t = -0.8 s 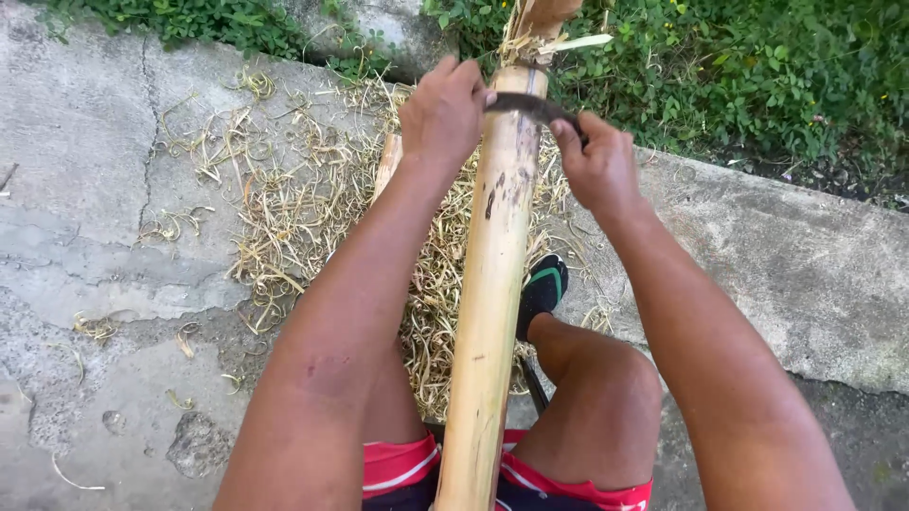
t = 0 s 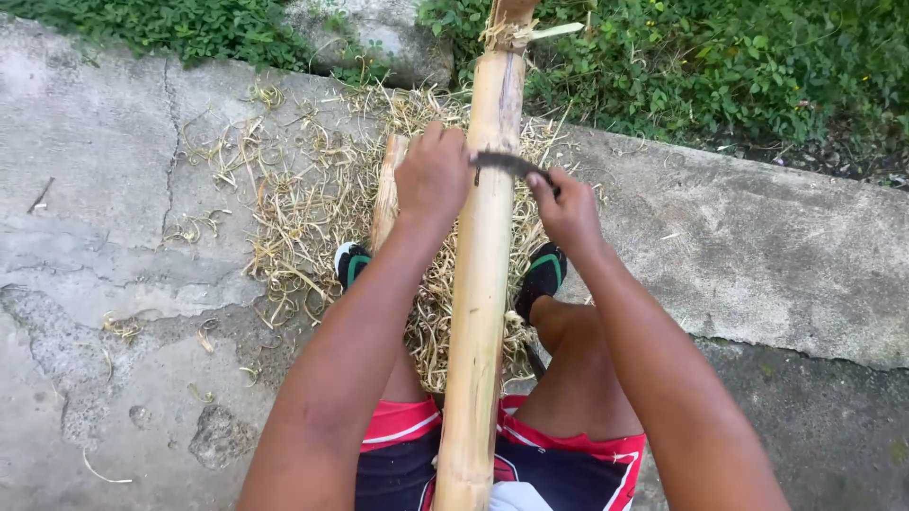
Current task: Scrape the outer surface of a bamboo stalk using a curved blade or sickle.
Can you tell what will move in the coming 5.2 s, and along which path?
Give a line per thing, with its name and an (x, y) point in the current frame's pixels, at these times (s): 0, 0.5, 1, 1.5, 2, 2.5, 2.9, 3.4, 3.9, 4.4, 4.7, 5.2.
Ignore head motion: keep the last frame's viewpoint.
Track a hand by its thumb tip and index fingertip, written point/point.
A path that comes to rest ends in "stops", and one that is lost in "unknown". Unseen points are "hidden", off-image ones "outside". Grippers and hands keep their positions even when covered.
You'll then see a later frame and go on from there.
curved sickle: (523, 168) (521, 225) (529, 174) (536, 72) (533, 148) (535, 221) (540, 229) (530, 154) (525, 99) (519, 178) (525, 129) (513, 106)
long bamboo stalk: (483, 255) (483, 255) (483, 255) (483, 255) (483, 255) (495, 265) (499, 275) (489, 276) stops
left hand: (469, 152)/(458, 155) (469, 209)/(456, 217) (476, 158)/(470, 164) (489, 49)/(482, 57) (478, 138)/(470, 152) (524, 312)/(464, 262) (525, 331)/(492, 282) (490, 138)/(472, 108) (479, 87)/(466, 94) (476, 171)/(459, 177) (470, 127)/(464, 136) (460, 100)/(455, 105)
right hand: (531, 180)/(539, 199) (532, 237)/(542, 253) (539, 186)/(545, 205) (546, 86)/(552, 111) (544, 160)/(548, 183) (555, 246)/(548, 264) (561, 254)/(556, 274) (543, 167)/(552, 187) (536, 112)/(553, 136) (532, 181)/(546, 200) (533, 143)/(542, 166) (524, 113)/(546, 137)

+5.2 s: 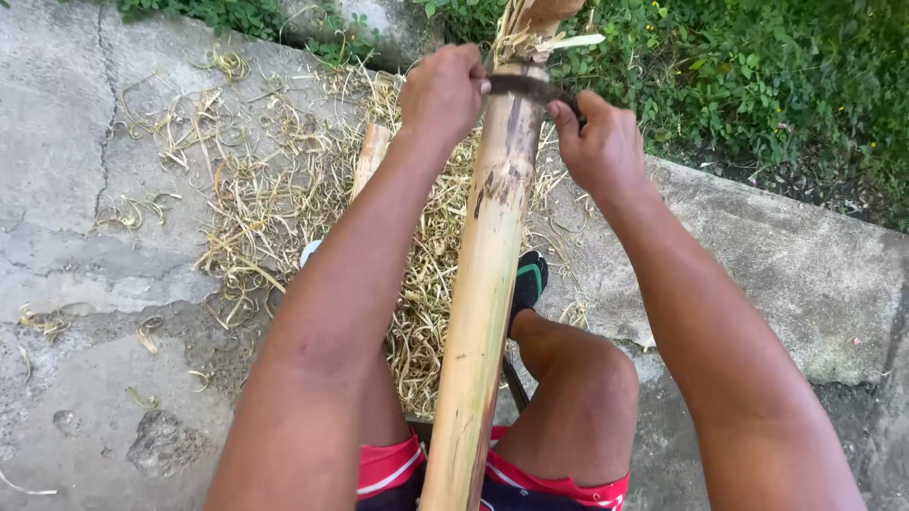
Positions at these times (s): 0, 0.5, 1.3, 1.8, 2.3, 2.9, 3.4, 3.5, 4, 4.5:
curved sickle: (541, 89) (534, 149) (507, 295) (541, 179) (561, 84) (543, 191) (559, 112) (559, 99) (559, 109) (532, 211)
left hand: (481, 74)/(474, 79) (474, 132)/(466, 141) (441, 282)/(439, 291) (495, 164)/(487, 165) (510, 57)/(496, 68) (486, 161)/(479, 163) (508, 94)/(502, 98) (509, 80)/(502, 83) (515, 85)/(501, 96) (479, 180)/(469, 186)
right hand: (554, 100)/(573, 130) (542, 164)/(555, 187) (519, 307)/(533, 321) (552, 190)/(557, 210) (572, 97)/(580, 121) (549, 199)/(554, 224) (569, 123)/(573, 147) (569, 110)/(572, 135) (566, 130)/(569, 155) (546, 212)/(545, 236)

